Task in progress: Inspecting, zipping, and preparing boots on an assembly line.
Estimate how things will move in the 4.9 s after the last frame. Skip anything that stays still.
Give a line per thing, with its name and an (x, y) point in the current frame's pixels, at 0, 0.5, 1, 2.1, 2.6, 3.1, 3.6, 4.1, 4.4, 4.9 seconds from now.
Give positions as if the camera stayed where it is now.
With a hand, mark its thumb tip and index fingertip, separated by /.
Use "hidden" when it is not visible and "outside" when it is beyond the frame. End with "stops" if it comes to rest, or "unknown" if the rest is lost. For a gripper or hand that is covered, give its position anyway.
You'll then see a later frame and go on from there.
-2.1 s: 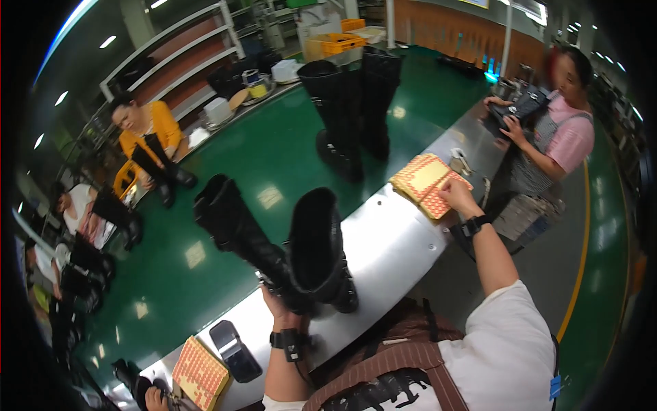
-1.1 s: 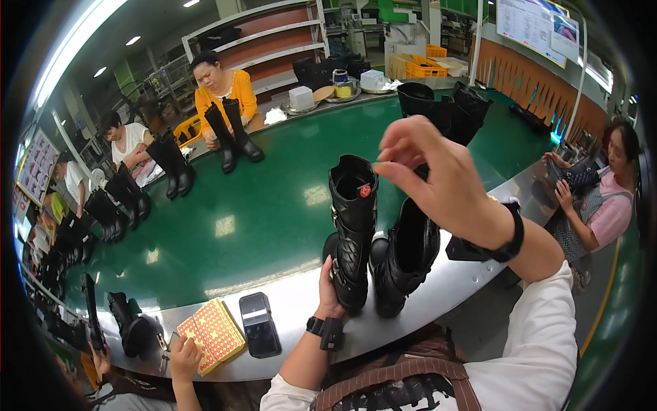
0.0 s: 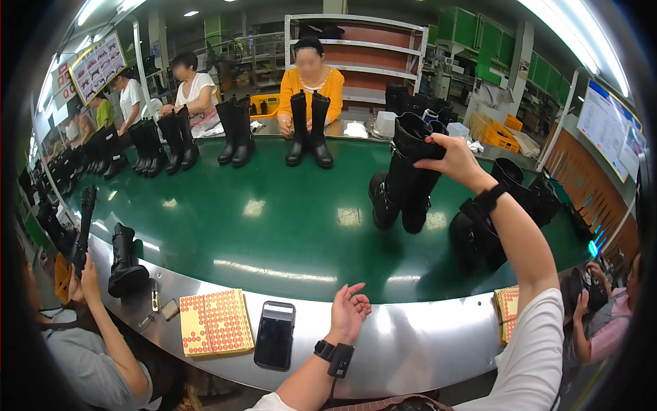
black buckled boot: (395, 175) (379, 155) stops
black buckled boot: (422, 187) (398, 163) (404, 163) stops
small red round sticker: (428, 139) (389, 121) (407, 133) (407, 133) (407, 133) hidden hidden hidden hidden hidden
left hand: (344, 286)/(362, 285) (353, 298)/(366, 295) (355, 288)/(366, 290) (347, 286)/(358, 286) (360, 291)/(363, 288) (356, 291)/(356, 286) (351, 285)/(352, 281) (349, 290)/(349, 284) (356, 298)/(357, 293) (357, 297)/(357, 293)
right hand: (420, 164)/(429, 143) (395, 151)/(396, 123) (565, 347)/(467, 384) (472, 372)/outside (426, 278)/(419, 284) (412, 280)/(409, 283) (409, 274)/(406, 278) (408, 279)/(405, 283) (414, 283)/(410, 287) (398, 300)/(398, 295)

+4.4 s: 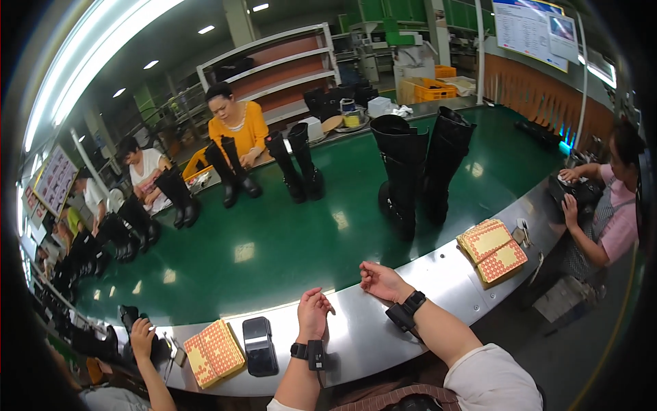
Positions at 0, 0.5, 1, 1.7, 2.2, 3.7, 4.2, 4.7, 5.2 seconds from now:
tall black quilted boot: (398, 175) (398, 175) (398, 175) (353, 227) (298, 263) (321, 304) (411, 292) (423, 279) (310, 299)
tall black quilted boot: (443, 162) (443, 162) (443, 162) (416, 235) (445, 221) (466, 218) stops
left hand: (319, 294)/(320, 289) (319, 293)/(319, 289) (320, 293)/(321, 289) (390, 299)/(340, 254) (318, 293)/(318, 285) outside/(319, 385) (316, 388)/(275, 366) (332, 388)/(323, 366) (382, 408)/(415, 410)
right hand: (368, 261)/(365, 267) (349, 282)/(351, 278) (434, 162)/(423, 115) (379, 256)/(405, 224) (477, 210)/(459, 185) (357, 230)/(363, 264) (368, 285)/(359, 265) (524, 231)/(528, 230) (527, 231)/(532, 230)

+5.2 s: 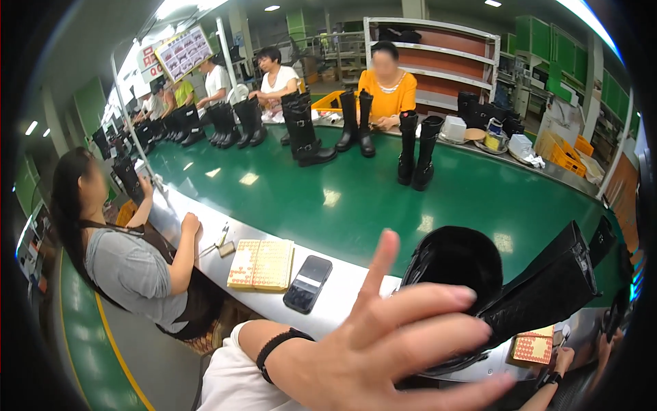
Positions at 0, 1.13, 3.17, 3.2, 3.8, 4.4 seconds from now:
tall black quilted boot: (452, 272) (440, 296) (446, 297) (449, 297) (417, 299) (374, 258)
small metal thread snips: hidden (542, 329) (553, 350) (557, 359) hidden hidden
left hand: (469, 383)/(506, 387) (444, 240)/(458, 220) (454, 257)/(479, 238) (458, 255)/(481, 236) (421, 340)/(427, 290) (350, 305)/(362, 297)
right hand: (559, 348)/(563, 350) (535, 333)/(530, 320) (547, 357)/(543, 352) (554, 364)/(551, 358) (555, 331)/(564, 327) (429, 345)/(476, 299)

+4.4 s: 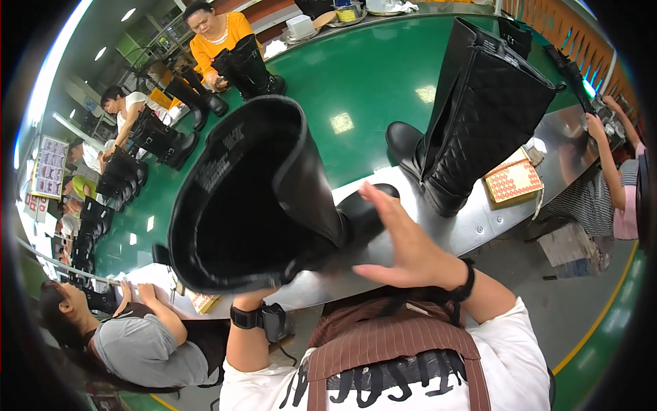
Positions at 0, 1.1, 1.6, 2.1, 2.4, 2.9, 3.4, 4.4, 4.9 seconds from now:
tall black quilted boot: (267, 206) (260, 190) (272, 183) (260, 189) (273, 179) (266, 183) (273, 182) (284, 184) (241, 188)
left hand: (283, 260)/(284, 248) (292, 226)/(199, 224) (339, 257)/(327, 240) (335, 252)/(324, 237) (343, 253)/(328, 237) (339, 253)/(323, 236) (341, 252)/(324, 233) (339, 254)/(321, 236) (289, 259)/(206, 244)
right hand: (362, 262)/(371, 184) (364, 231)/(366, 217) (345, 238)/(351, 253) (342, 234)/(344, 252) (328, 222)/(330, 245) (326, 196)/(318, 154) (303, 199)/(292, 133) (355, 35)/(347, 27) (303, 161)/(285, 140)

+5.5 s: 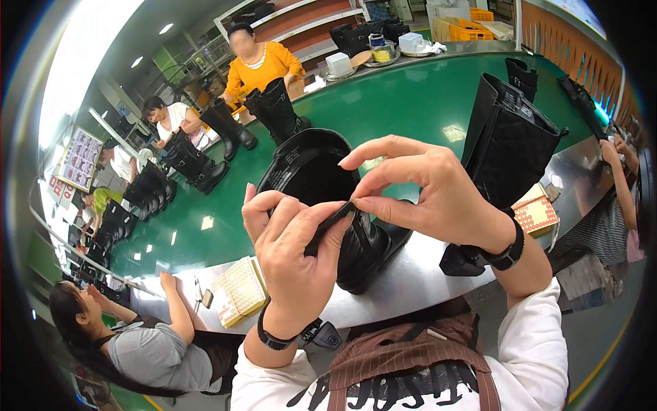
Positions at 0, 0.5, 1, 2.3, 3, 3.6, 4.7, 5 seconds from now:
tall black quilted boot: (328, 200) (333, 201) (334, 199) (320, 209) (304, 228) (297, 229) stops
tall black quilted boot: (506, 147) (506, 147) (506, 147) (506, 147) (506, 147) (473, 169) (494, 176) (485, 174)
left hand: (348, 218)/(340, 205) (351, 225)/(343, 213) (362, 234)/(360, 220) (321, 245)/(317, 233) (294, 257)/(283, 245) (292, 276)/(218, 297) (440, 247)/(438, 263) (443, 207)/(450, 242)
right hand: (368, 202)/(366, 191) (374, 209)/(374, 200) (416, 192)/(421, 193) (343, 220)/(348, 245) (512, 190)/(530, 153) (513, 145)/(535, 136) (456, 259)/(459, 245) (455, 263)/(460, 243)

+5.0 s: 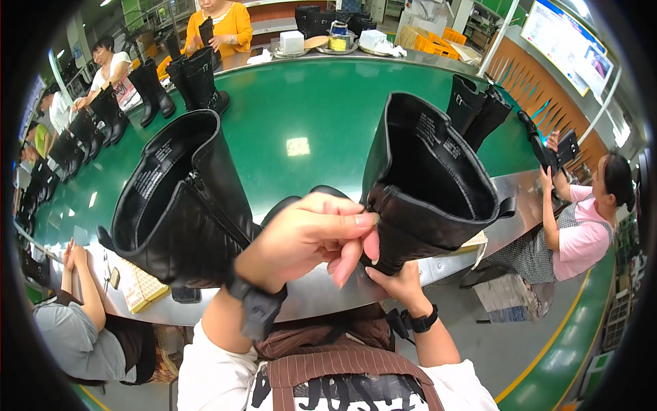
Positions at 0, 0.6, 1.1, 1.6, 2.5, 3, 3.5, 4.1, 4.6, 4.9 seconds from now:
tall black quilted boot: (185, 206) (185, 206) (211, 206) (280, 147) (278, 210) (216, 121) (230, 119) stops
tall black quilted boot: (423, 185) (423, 182) (405, 208) (222, 204) (385, 233) (304, 115) (304, 116) (307, 109) (311, 110) (318, 110)
left hand: (369, 215)/(372, 254) (267, 330)/(246, 325) (278, 281)/(269, 258) (256, 243)/(251, 225) (242, 199)/(267, 195) (221, 195)/(241, 181) (224, 195)/(242, 183) (223, 193)/(235, 183) (225, 196)/(229, 186) (227, 196)/(223, 185)
right hand: (371, 268)/(378, 248) (373, 269)/(376, 237) (337, 285)/(349, 257) (332, 186)/(317, 179) (330, 178)/(307, 183) (337, 174)/(313, 172) (340, 173)/(318, 172) (342, 170)/(322, 170) (339, 175)/(326, 173) (342, 176)/(331, 172)

